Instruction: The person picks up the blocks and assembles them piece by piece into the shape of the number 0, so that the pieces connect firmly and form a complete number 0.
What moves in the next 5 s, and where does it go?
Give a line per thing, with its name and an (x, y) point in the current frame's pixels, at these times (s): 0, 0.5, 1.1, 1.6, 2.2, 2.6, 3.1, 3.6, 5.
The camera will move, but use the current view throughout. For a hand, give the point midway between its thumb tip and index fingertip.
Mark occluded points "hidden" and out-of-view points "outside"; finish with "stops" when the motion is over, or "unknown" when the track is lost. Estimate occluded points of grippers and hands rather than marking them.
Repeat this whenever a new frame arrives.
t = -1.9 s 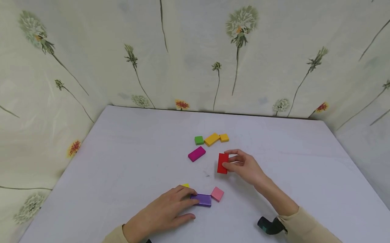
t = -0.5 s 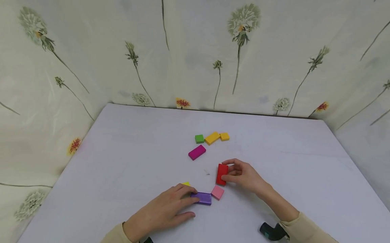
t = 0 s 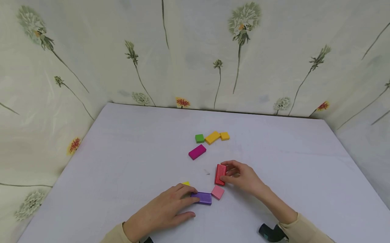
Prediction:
left hand: (206, 205) (205, 206) (205, 206) (205, 205) (205, 205) (206, 204) (200, 184) (197, 166) (205, 149)
right hand: (228, 169) (228, 169) (228, 170) (224, 186) (218, 208) stops

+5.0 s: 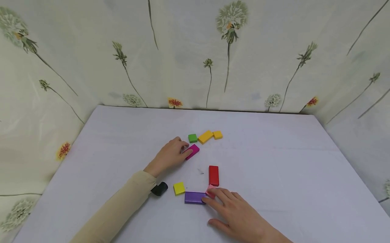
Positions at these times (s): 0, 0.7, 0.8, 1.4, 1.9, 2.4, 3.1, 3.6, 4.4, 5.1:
magenta rectangular block: (191, 152) (191, 152) (191, 152) (192, 152) (188, 153) (183, 155) (179, 162) (179, 167) (180, 168) (180, 170)
left hand: (198, 149) (200, 150) (200, 150) (205, 150) (200, 149) (193, 149) (189, 156) (189, 160) (189, 162) (190, 164)

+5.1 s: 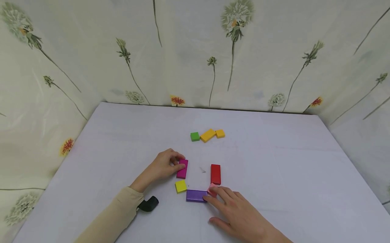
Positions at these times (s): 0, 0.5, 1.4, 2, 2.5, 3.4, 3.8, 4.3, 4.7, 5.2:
left hand: (192, 162) (192, 163) (194, 170) (199, 199) stops
right hand: (213, 206) (214, 206) (214, 207) (214, 206) (214, 206) (219, 184) (231, 148) (231, 133) (228, 130) (227, 130)

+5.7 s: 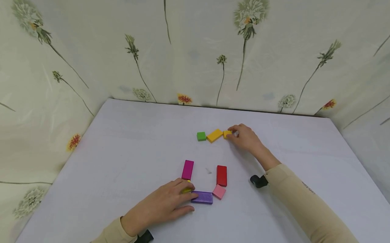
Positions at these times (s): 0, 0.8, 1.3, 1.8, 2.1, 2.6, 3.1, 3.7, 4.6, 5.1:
small orange-yellow square block: (227, 134) (228, 136) (229, 137) (223, 144) (220, 150) (220, 155) (219, 156) (218, 156) (218, 159) (217, 159)
right hand: (234, 133) (235, 134) (236, 135) (230, 140) (228, 145) (226, 150) (226, 153) (225, 153) (225, 156) (225, 157)

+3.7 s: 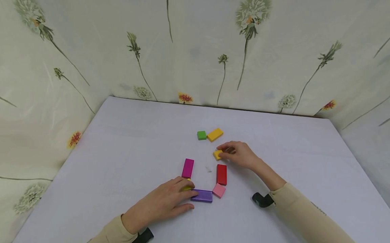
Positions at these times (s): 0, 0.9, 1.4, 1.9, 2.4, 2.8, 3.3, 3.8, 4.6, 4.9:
left hand: (204, 199) (203, 199) (203, 199) (203, 198) (204, 199) (204, 199) (204, 199) (199, 169) (205, 134) (209, 134)
right hand: (225, 152) (225, 155) (225, 156) (233, 152) (229, 191) (219, 207) (218, 210) stops

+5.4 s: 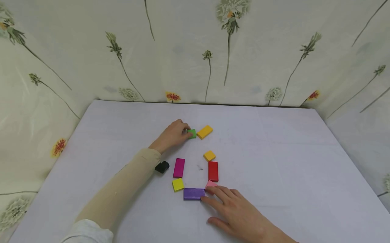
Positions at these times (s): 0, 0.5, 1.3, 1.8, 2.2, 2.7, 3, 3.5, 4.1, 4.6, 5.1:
small green square block: (191, 134) (192, 135) (184, 147) (184, 150) stops
left hand: (199, 133) (199, 133) (192, 143) (193, 146) (192, 147) (192, 149) (192, 148) (190, 166) (196, 199) stops

